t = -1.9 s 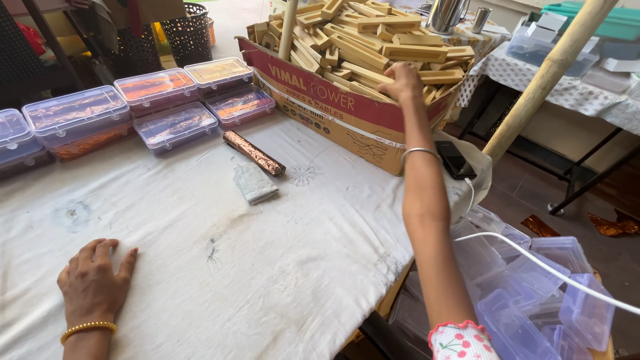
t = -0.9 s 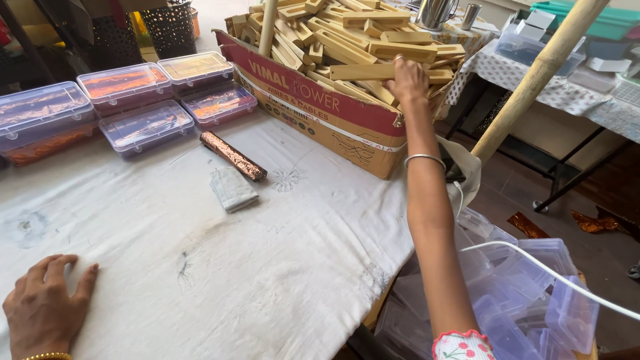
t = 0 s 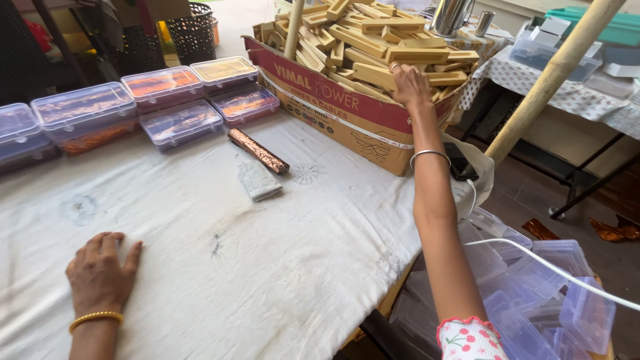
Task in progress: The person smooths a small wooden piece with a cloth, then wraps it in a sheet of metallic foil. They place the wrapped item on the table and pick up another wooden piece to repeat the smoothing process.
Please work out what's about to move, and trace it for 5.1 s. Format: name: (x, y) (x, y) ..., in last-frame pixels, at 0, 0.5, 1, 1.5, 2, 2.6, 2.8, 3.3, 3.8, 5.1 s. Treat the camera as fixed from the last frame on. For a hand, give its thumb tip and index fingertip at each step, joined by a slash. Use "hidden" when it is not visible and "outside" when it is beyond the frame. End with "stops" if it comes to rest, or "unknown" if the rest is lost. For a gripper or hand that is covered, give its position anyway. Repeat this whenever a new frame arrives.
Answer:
slotted wooden piece: (378, 77) (194, 179) (165, 234) (162, 231) (165, 216) (152, 232) (165, 222) (155, 230) (154, 234) (160, 230)
slotted wooden piece: hidden (183, 170) (191, 186) stops
small grey cloth: (259, 180) (259, 180) (223, 199) (178, 224) (118, 256) (169, 218) (121, 268) (136, 252) (167, 226) (153, 247)
left hand: (139, 246)/(118, 239) (139, 244)/(94, 228) (153, 248)/(130, 231) (154, 246)/(118, 237) (130, 253)/(122, 237) (151, 255)/(131, 236) (139, 259)/(131, 238) (153, 256)/(132, 242) (151, 258)/(138, 237) (155, 258)/(139, 240)
right hand: (401, 84)/(396, 73) (220, 183)/(214, 165) (219, 171)/(220, 142) (252, 173)/(256, 155) (146, 250)/(134, 250) (180, 209)/(175, 204) (143, 280)/(132, 256) (148, 267)/(145, 238) (161, 231)/(173, 215) (159, 264)/(153, 240)

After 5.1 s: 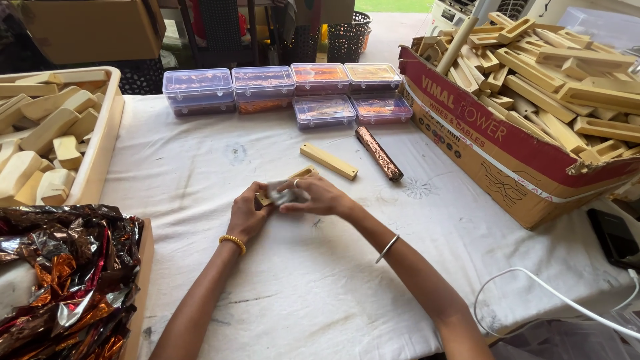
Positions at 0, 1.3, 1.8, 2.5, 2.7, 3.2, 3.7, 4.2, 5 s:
slotted wooden piece: (287, 187) (289, 184) (299, 183) (307, 187) (293, 191) (299, 187) (293, 190) (299, 188) (300, 185)
small grey cloth: (286, 195) (282, 197) (262, 189) (270, 203) (277, 193) (278, 188) (294, 180) (317, 177) (320, 176)
left hand: (277, 207)/(271, 189) (272, 206)/(269, 189) (278, 202)/(269, 177) (282, 202)/(261, 164) (283, 201)/(261, 164) (286, 201)/(267, 168) (287, 203)/(274, 172) (283, 198)/(276, 184) (287, 207)/(272, 183)
right hand: (282, 211)/(281, 192) (282, 204)/(281, 192) (271, 199)/(267, 192) (282, 197)/(275, 187) (289, 188)/(276, 186) (291, 187)/(274, 171) (308, 185)/(300, 175) (321, 180)/(314, 175) (325, 182)/(322, 173)

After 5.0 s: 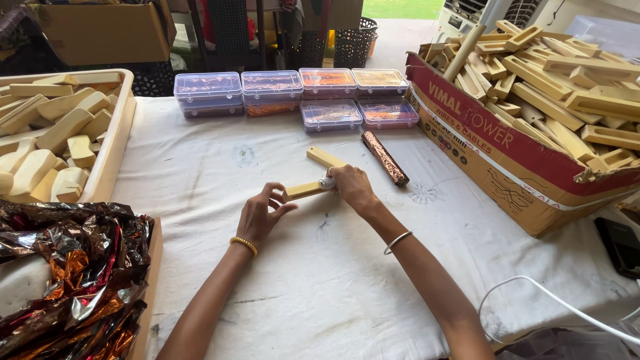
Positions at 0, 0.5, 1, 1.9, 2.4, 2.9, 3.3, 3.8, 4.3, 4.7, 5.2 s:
slotted wooden piece: (308, 189) (299, 192) (292, 193) (298, 187) (310, 186) (302, 191) (308, 186) (296, 193) (291, 193) (312, 186) (310, 194)
small grey cloth: (327, 181) (302, 193) (296, 190) (288, 189) (282, 195) (324, 182) (282, 195) (315, 188) (301, 189) (289, 196) (328, 189)
left hand: (294, 210)/(281, 187) (285, 198)/(278, 193) (292, 201)/(281, 187) (282, 198)/(265, 168) (286, 198)/(279, 175) (278, 198)/(279, 179) (282, 200)/(280, 177) (288, 205)/(270, 185) (283, 202)/(274, 192) (285, 198)/(279, 193) (293, 206)/(283, 194)
right hand: (332, 186)/(329, 177) (305, 196)/(300, 188) (310, 196)/(301, 187) (304, 198)/(282, 176) (289, 196)/(283, 185) (329, 190)/(320, 178) (296, 195)/(286, 185) (327, 188)/(317, 176) (310, 188)/(303, 180) (298, 199)/(291, 189) (332, 186)/(325, 181)

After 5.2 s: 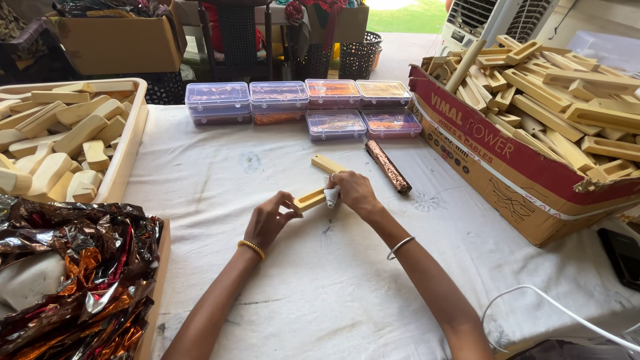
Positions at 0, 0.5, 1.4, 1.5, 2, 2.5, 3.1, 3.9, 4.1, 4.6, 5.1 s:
slotted wooden piece: (315, 198) (305, 197) (301, 199) (300, 200) (310, 197) (313, 196) (317, 192) (305, 198) (309, 193) (317, 192) (300, 194)
small grey cloth: (332, 194) (310, 198) (296, 197) (294, 199) (303, 198) (332, 177) (291, 198) (320, 190) (331, 169) (300, 198) (316, 190)
left hand: (298, 210)/(289, 198) (298, 211)/(288, 190) (296, 208)/(286, 184) (297, 210)/(285, 184) (300, 212)/(290, 193) (300, 213)/(291, 193) (295, 210)/(282, 186) (300, 216)/(288, 191) (300, 213)/(287, 190) (292, 212)/(279, 179) (286, 200)/(284, 186)
right hand: (336, 191)/(330, 186) (315, 200)/(310, 193) (301, 196)/(298, 191) (303, 196)/(299, 194) (309, 198)/(306, 194) (334, 183)/(332, 178) (294, 206)/(300, 206) (320, 195)/(317, 194) (331, 172)/(334, 165) (290, 213)/(287, 190) (317, 183)/(314, 180)

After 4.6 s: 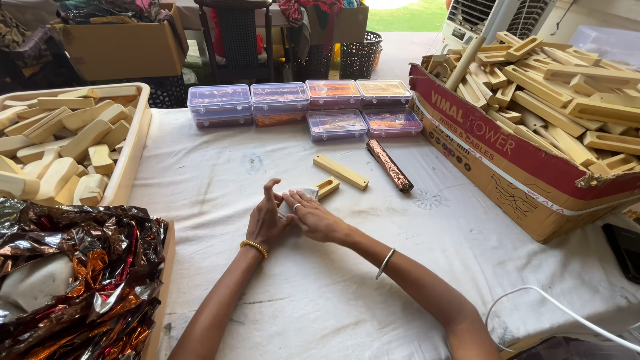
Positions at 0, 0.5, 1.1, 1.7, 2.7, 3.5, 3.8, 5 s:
slotted wooden piece: (316, 193) (299, 195) (299, 193) (301, 190) (305, 187) (306, 189) (301, 183) (312, 183)
small grey cloth: (299, 199) (315, 191) (322, 185) (328, 182) (331, 180) (337, 180) (325, 179) (337, 167)
left hand: (291, 213)/(278, 181) (285, 202)/(283, 188) (290, 206)/(281, 185) (297, 204)/(281, 187) (296, 201)/(286, 190) (296, 203)/(284, 189) (294, 203)/(279, 192) (298, 212)/(292, 214)
right hand: (290, 215)/(286, 192) (316, 185)/(313, 181) (324, 192)/(316, 179) (332, 174)/(323, 174) (333, 174)/(322, 178) (343, 172)/(330, 185) (331, 177)/(317, 174) (326, 164)/(325, 165)

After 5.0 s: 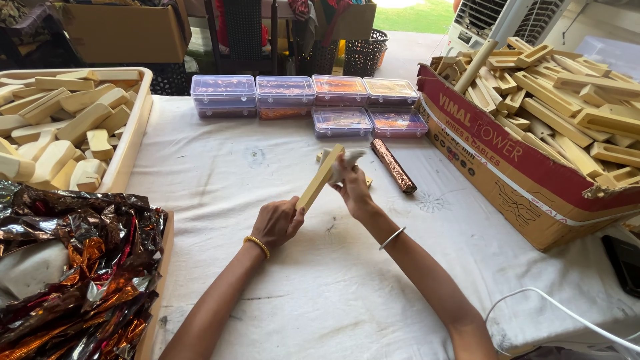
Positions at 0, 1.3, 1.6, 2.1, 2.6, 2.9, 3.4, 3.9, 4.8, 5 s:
slotted wooden piece: (319, 180) (319, 178) (319, 186) (321, 181) (314, 174) (321, 169) (323, 188) (322, 184) (303, 190) (305, 190)
small grey cloth: (345, 165) (330, 171) (337, 168) (341, 166) (315, 189) (316, 185) (347, 164) (341, 170) (318, 184) (322, 186)
left hand: (304, 208)/(297, 210) (303, 210)/(300, 215) (305, 210)/(296, 220) (308, 208)/(296, 211) (302, 204)/(295, 179) (301, 200)/(300, 174) (316, 218)/(320, 190) (308, 210)/(314, 187) (305, 203)/(296, 185) (306, 204)/(297, 185)
right hand: (334, 162)/(333, 162) (321, 169)/(313, 165) (333, 163)/(325, 161) (331, 165)/(328, 161) (311, 186)/(308, 188) (318, 179)/(308, 178) (352, 159)/(349, 163) (338, 164)/(332, 169) (320, 188)/(316, 179) (329, 187)/(321, 180)

